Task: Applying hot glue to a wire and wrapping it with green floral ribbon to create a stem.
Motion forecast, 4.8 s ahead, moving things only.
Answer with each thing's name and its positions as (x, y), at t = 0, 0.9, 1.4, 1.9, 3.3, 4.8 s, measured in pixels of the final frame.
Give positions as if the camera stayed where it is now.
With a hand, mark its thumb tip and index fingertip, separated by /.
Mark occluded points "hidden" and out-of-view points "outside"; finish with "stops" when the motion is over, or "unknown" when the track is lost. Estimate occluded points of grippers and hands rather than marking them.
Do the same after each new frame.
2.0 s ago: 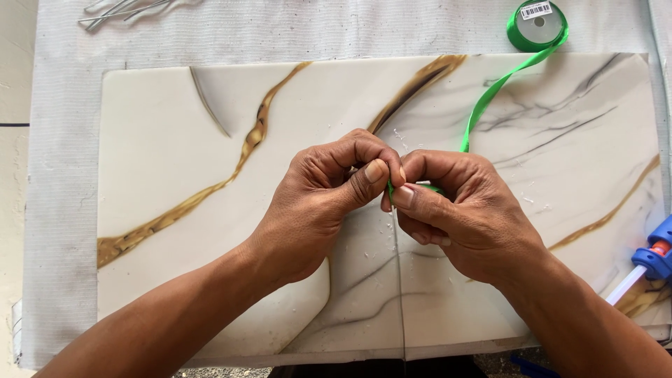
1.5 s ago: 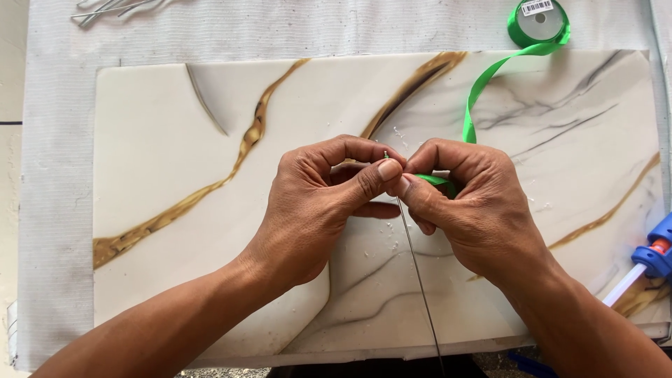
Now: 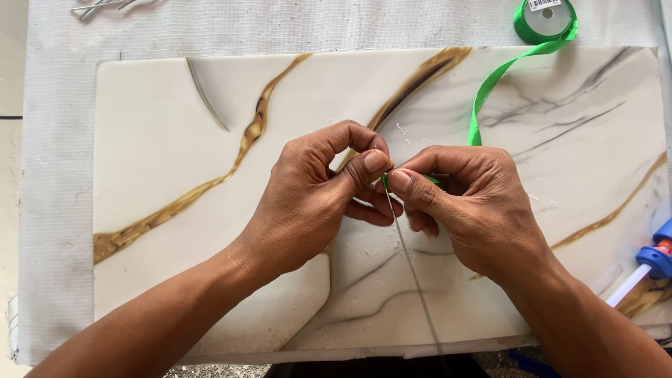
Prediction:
thin metal stem wire: (410, 260) (394, 266) (405, 236) (412, 249) (407, 232) (393, 225)
green satin ribbon on spool: (484, 90) (490, 86) (494, 68) (494, 74) (501, 65) (515, 69)
left hand: (386, 153)/(383, 174) (398, 160)/(398, 170) (433, 220)/(416, 217) (431, 222)/(420, 226) (419, 206)/(419, 215) (407, 194)/(409, 199)
right hand: (394, 177)/(389, 193) (390, 188)/(393, 201) (428, 149)/(434, 154) (451, 156)/(446, 158) (440, 151)/(436, 147) (434, 126)/(429, 143)

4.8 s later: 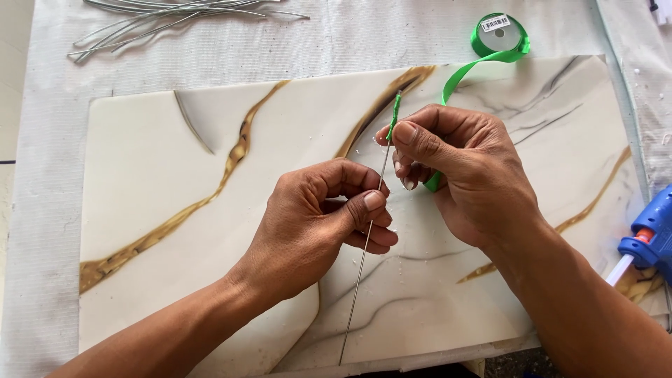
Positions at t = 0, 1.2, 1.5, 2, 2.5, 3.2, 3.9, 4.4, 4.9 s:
thin metal stem wire: (371, 226) (392, 241) (393, 242) (397, 245) (398, 240) (391, 262) (376, 266) (370, 270) (373, 271)
green satin ribbon on spool: (462, 71) (463, 88) (462, 90) (463, 89) (463, 90) (458, 100) (454, 103) (455, 104) (446, 110)
left hand: (381, 194)/(384, 200) (405, 226)/(394, 229) (403, 227)/(400, 227) (408, 229)/(398, 227) (404, 227)/(399, 231) (361, 162)/(357, 164) (356, 162)/(354, 180) (358, 170)/(358, 192) (357, 172)/(363, 185)
right hand: (399, 128)/(397, 145) (390, 146)/(383, 164) (388, 149)/(381, 164) (389, 147)/(385, 163) (397, 143)/(391, 160) (369, 176)/(369, 186) (365, 181)/(367, 198) (368, 190)/(369, 203) (368, 204)/(358, 203)

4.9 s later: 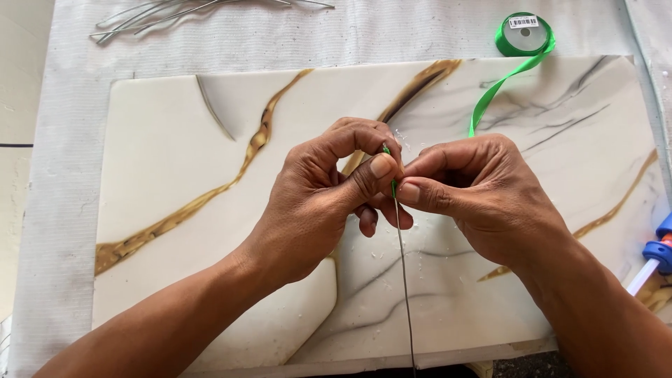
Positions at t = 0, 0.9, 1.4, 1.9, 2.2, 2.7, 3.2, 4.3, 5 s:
left hand: (391, 157)/(395, 172) (386, 156)/(400, 172) (396, 160)/(393, 171) (383, 152)/(398, 178) (398, 161)/(388, 168) (384, 153)/(395, 169) (394, 157)/(380, 168) (393, 159)/(389, 174) (409, 176)/(403, 161)
right hand: (400, 192)/(387, 192) (391, 188)/(390, 198) (391, 182)/(395, 194) (390, 189)/(386, 196) (391, 179)/(394, 195) (391, 181)/(392, 197) (388, 175)/(390, 195) (393, 180)/(396, 200) (406, 167)/(409, 179)

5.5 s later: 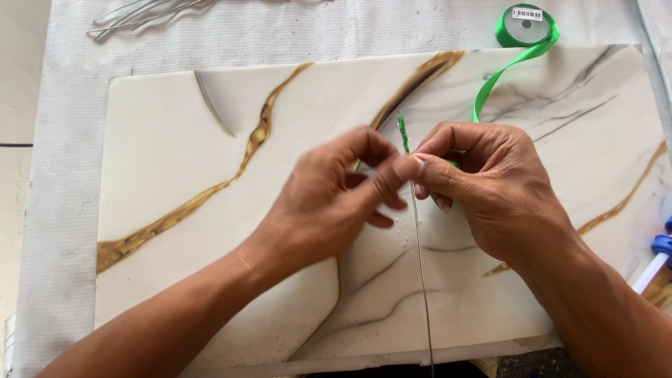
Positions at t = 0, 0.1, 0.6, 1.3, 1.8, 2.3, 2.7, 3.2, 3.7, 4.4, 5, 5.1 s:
thin metal stem wire: (420, 247) (416, 251) (401, 255) (401, 253) (401, 253) (399, 255) (389, 258) stops
green satin ribbon on spool: (488, 86) (486, 88) (483, 93) (483, 94) (484, 92) (481, 93) (482, 94) (482, 92) (487, 95) (506, 90) (541, 105) (540, 103)
left hand: (416, 175)/(405, 176) (396, 148)/(397, 153) (395, 152)/(391, 161) (394, 156)/(393, 157) (394, 152)/(390, 163) (393, 151)/(384, 168) (392, 149)/(404, 159) (398, 153)/(397, 159) (394, 151)/(397, 168) (392, 150)/(401, 162) (394, 152)/(398, 169) (394, 152)/(399, 168)
right hand: (405, 159)/(418, 179) (400, 166)/(412, 184) (388, 173)/(390, 191) (385, 175)/(392, 187) (387, 171)/(391, 187) (393, 173)/(394, 188) (389, 180)/(388, 196) (393, 174)/(394, 186) (399, 175)/(406, 187) (398, 178)/(397, 189) stops

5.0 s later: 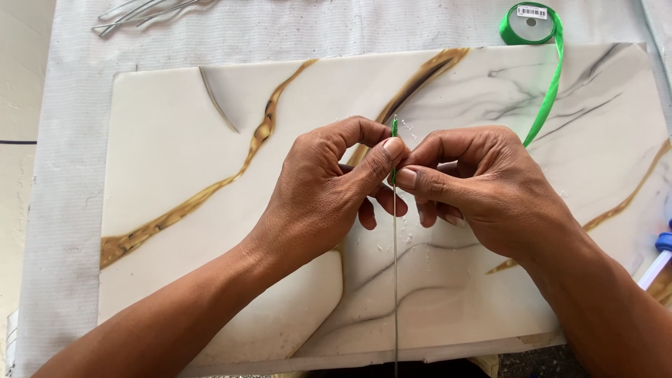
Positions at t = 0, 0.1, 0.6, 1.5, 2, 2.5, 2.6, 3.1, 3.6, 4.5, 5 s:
thin metal stem wire: (396, 250) (398, 250) (397, 249) (396, 252) (390, 251) (394, 248) (395, 248) (395, 247) (398, 245) (412, 253) (558, 275)
green satin ribbon on spool: (550, 97) (550, 95) (540, 86) (546, 96) (537, 91) (536, 91) (537, 91) (539, 90) (539, 89) (541, 92) (587, 94)
left hand: (401, 145)/(404, 162) (401, 145)/(406, 161) (399, 143)/(425, 152) (408, 145)/(412, 156) (402, 142)/(416, 153) (399, 140)/(421, 153) (401, 141)/(420, 154) (407, 144)/(402, 158) (401, 139)/(398, 154) (399, 144)/(404, 156) (331, 83)/(365, 85)
right hand: (401, 174)/(402, 184) (402, 173)/(404, 184) (398, 175)/(385, 186) (396, 176)/(401, 192) (397, 176)/(399, 190) (397, 177)/(400, 191) (397, 176)/(397, 189) (396, 174)/(405, 190) (406, 175)/(404, 185) (404, 180)/(408, 195) (523, 108)/(527, 116)

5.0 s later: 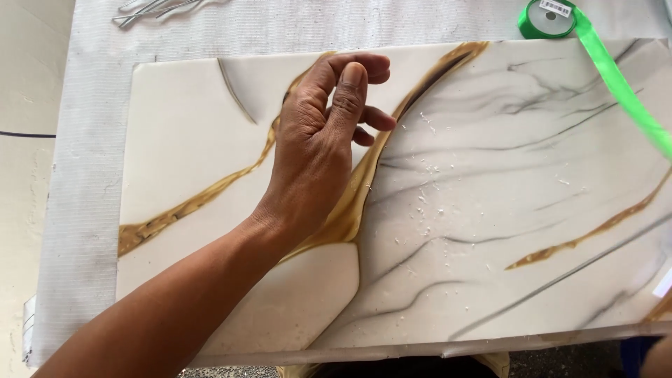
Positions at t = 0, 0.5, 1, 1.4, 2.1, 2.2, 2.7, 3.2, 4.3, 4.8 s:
thin metal stem wire: (583, 266) (472, 110) (498, 157) (498, 162) (500, 173) (510, 176) (501, 173) (500, 172) (520, 168) (504, 169)
green satin ribbon on spool: (615, 82) (633, 49) (634, 98) (645, 101) (636, 102) (640, 102) (625, 100) (619, 99) (630, 95) (620, 91)
left hand: (356, 70)/(388, 73) (360, 68)/(369, 47) (436, 153)/(407, 153) (429, 161)/(407, 169) (421, 172)/(403, 186) (423, 171)/(404, 185) (408, 151)/(406, 169) (424, 157)/(408, 171) (417, 166)/(405, 180) (417, 169)/(412, 163)
right hand: (547, 97)/(552, 105) (522, 86)/(527, 122) (452, 130)/(474, 165) (446, 154)/(456, 159) (443, 162)/(451, 160) (443, 161)/(452, 160) (437, 154)/(447, 156) (440, 151)/(452, 148) (434, 162)/(448, 161) (434, 160)/(451, 163)

